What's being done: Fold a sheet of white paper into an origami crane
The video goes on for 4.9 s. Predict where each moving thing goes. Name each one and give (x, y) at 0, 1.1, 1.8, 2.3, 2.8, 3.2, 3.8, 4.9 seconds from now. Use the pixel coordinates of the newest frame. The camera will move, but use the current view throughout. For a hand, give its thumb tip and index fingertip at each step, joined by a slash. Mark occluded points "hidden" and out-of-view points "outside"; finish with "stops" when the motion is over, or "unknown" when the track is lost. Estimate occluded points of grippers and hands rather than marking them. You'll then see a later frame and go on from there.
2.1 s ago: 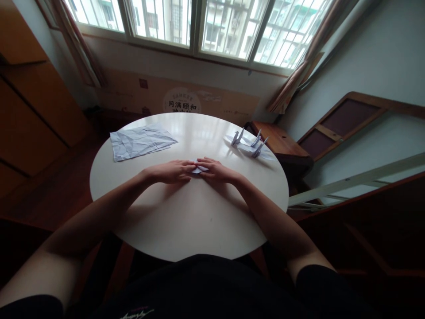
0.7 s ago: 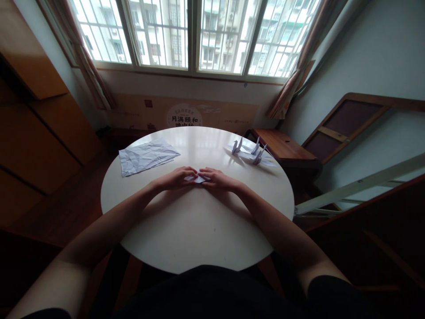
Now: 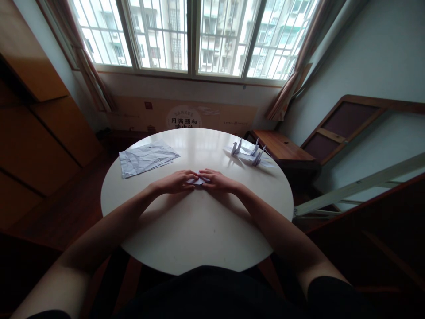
left hand: (193, 188)/(199, 181) (193, 184)/(195, 184) (193, 177)/(198, 175) (194, 183)/(201, 183) (195, 186)/(199, 185) stops
right hand: (202, 187)/(195, 176) (202, 184)/(199, 181) (203, 179)/(202, 179) (199, 183)/(196, 182) (200, 183)/(196, 182) (204, 180)/(206, 185) (204, 183)/(200, 178) (204, 184)/(200, 178)

